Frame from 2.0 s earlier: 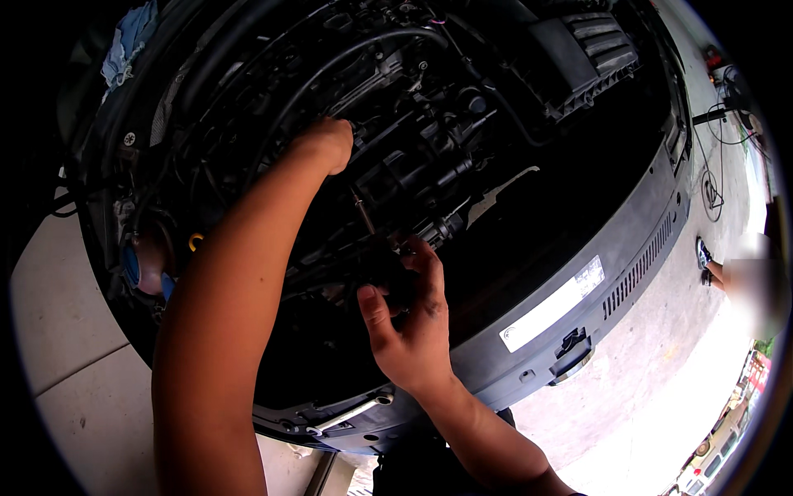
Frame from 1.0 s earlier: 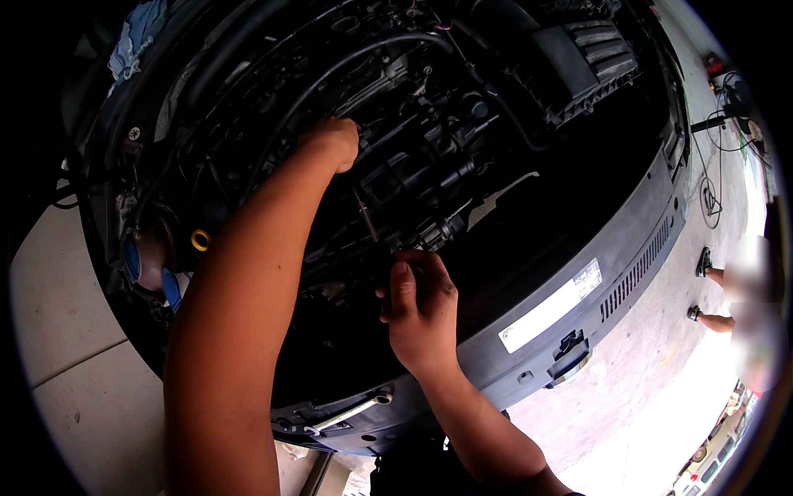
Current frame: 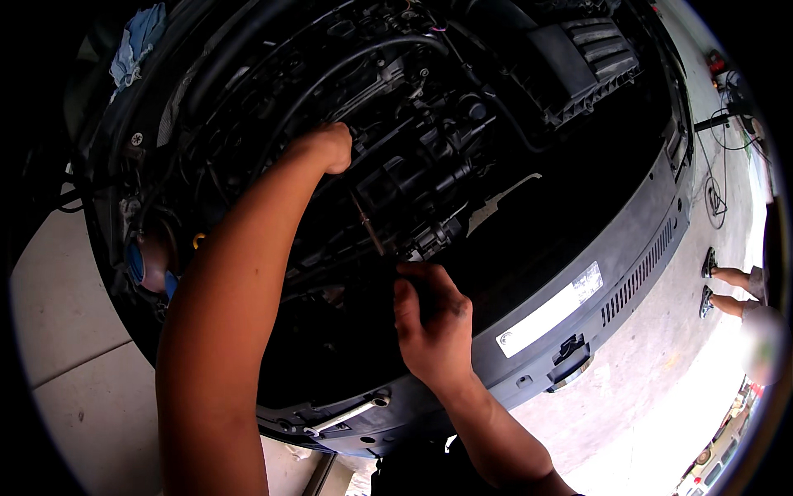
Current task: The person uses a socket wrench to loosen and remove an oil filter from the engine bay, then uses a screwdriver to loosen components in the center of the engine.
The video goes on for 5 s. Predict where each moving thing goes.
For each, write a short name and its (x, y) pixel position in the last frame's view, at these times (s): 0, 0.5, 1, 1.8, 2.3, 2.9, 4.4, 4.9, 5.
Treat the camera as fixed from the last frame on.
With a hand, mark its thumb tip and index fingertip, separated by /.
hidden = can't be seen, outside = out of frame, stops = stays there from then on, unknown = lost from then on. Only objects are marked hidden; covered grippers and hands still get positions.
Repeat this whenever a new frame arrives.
black-handled screwdriver with long socket extension: (382, 253) (395, 276) (464, 303) (444, 199) (440, 190) (439, 203) hidden hidden hidden
left hand: (320, 159)/(328, 151) (327, 147)/(331, 145) (326, 150)/(332, 141) (355, 121)/(356, 118) (348, 133)/(351, 126) (432, 187)/(439, 172) (396, 174)/(409, 161) (391, 172)/(405, 161) (404, 175)/(418, 164)
right hand: (398, 287)/(401, 273) (410, 311)/(412, 293) (487, 345)/(484, 324) (470, 222)/(467, 214) (466, 199)/(456, 198) (438, 205)/(440, 189) (431, 231)/(440, 178) (429, 232)/(446, 186) (534, 297)/(563, 276)

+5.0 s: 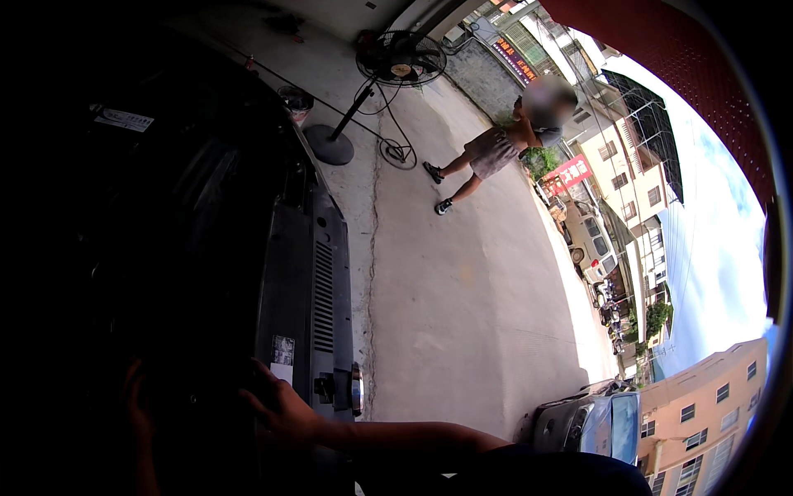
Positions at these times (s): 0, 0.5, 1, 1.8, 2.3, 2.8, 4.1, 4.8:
black-handled screwdriver with long socket extension: hidden hidden hidden (170, 388) (154, 391) stops
left hand: (140, 386)/(141, 371) (131, 389)/(129, 380) (151, 373)/(150, 365) (153, 383)/(144, 374) (102, 349)/(104, 363) (98, 345)/(102, 366) stops

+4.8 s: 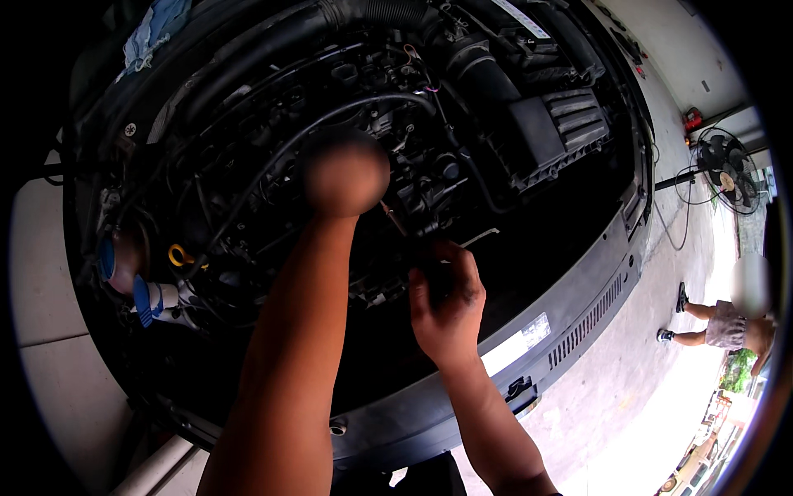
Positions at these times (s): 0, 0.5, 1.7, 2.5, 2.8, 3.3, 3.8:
right hand: (422, 268)/(432, 248) (428, 260)/(438, 247) (428, 267)/(455, 239) (417, 274)/(438, 248) (420, 273)/(438, 246) (424, 263)/(443, 242) (420, 267)/(437, 249)

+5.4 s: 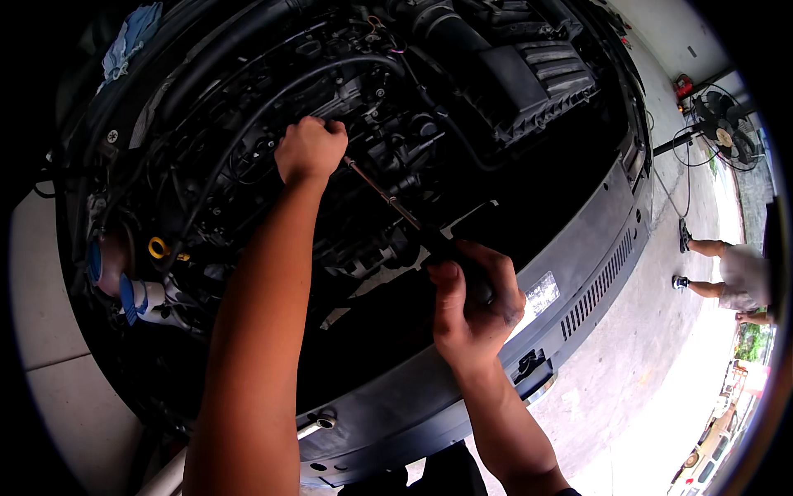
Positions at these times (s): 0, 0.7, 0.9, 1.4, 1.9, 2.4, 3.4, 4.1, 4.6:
black-handled screwdriver with long socket extension: (419, 227) (445, 181) (438, 168) (419, 146) (422, 159) (424, 162) (446, 166) hidden hidden
left hand: (333, 124)/(324, 137) (331, 134)/(319, 117) (328, 142)/(315, 122) (331, 149)/(321, 128) (332, 148)/(322, 129) (329, 148)/(320, 131) (289, 280)/(271, 251) unknown
right hand: (446, 261)/(458, 248) (460, 199)/(470, 187) (450, 189)/(457, 177) (450, 179)/(446, 152) (463, 205)/(436, 175) (451, 170)/(439, 172) (455, 154)/(461, 178) (517, 89)/(511, 109) outside

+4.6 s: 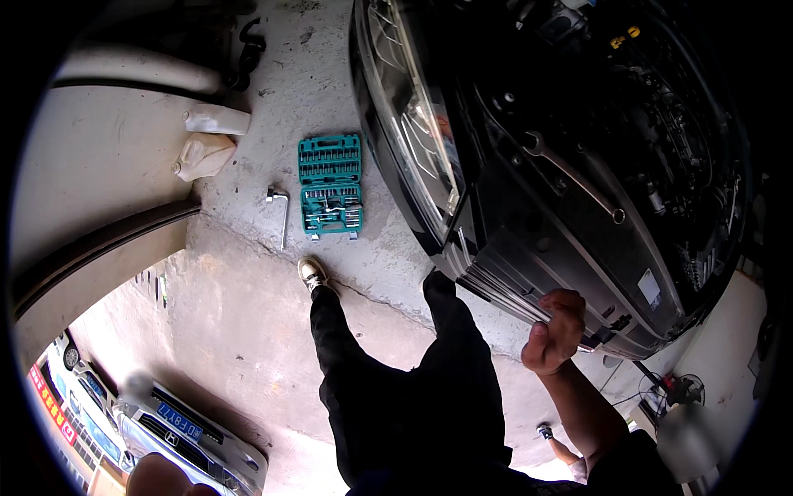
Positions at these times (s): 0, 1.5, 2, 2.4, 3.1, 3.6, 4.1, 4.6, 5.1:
black-handled screwdriver with long socket extension: hidden hidden hidden hidden (678, 227) (688, 229) (696, 223) (688, 224) (694, 228)
ratchet wrench with dark green grip: (337, 210) (356, 248) (413, 304) (612, 360) (665, 265) (675, 264) (677, 243) (643, 259) (660, 253)
right hand: (535, 317)/(547, 296) (338, 250)/(342, 247) (407, 305)/(411, 305) (611, 364)/(614, 359) (675, 262)/(678, 257) (691, 265)/(683, 252) (696, 239)/(693, 226) (683, 238)/(682, 232) (695, 236)/(692, 234)

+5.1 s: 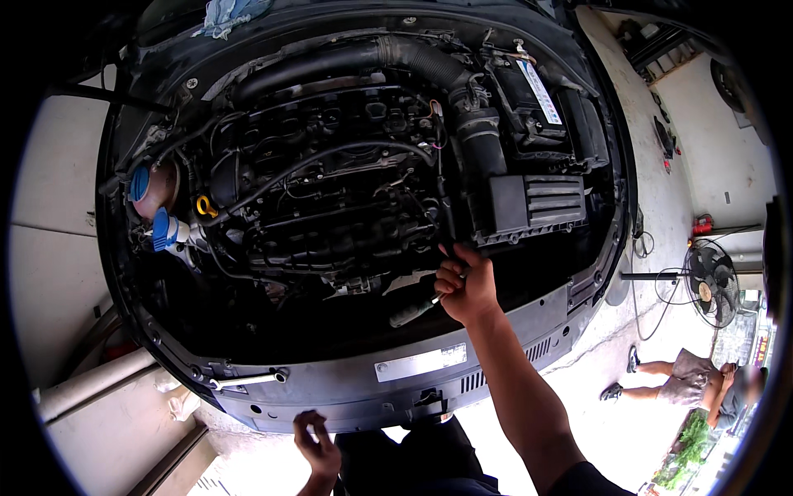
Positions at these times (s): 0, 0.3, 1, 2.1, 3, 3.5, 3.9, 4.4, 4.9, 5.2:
black-handled screwdriver with long socket extension: (439, 238) (423, 251) (433, 245) (428, 235) (423, 236) (416, 244) (413, 245) (413, 246) (407, 251) (419, 249)
ratchet wrench with dark green grip: (419, 309) (424, 308) (433, 306) (443, 298) (433, 297) (432, 298) (431, 300) (430, 301) (428, 364) (442, 353)
left hand: (318, 421)/(316, 414) outside/(363, 495) (365, 485)/(360, 478) (372, 492)/(364, 483) (411, 484)/(399, 472) outside (394, 262)/(403, 272) (403, 247)/(422, 247) (401, 242)/(415, 242) (416, 241)/(423, 243)
right hand: (448, 245)/(444, 247) (420, 268)/(424, 253) (443, 246)/(440, 248) (433, 244)/(429, 250) (421, 244)/(418, 252) (420, 258)/(415, 261) (418, 272)/(428, 250) (422, 297)/(425, 299) (402, 386)/(407, 375) (416, 369)/(416, 361)

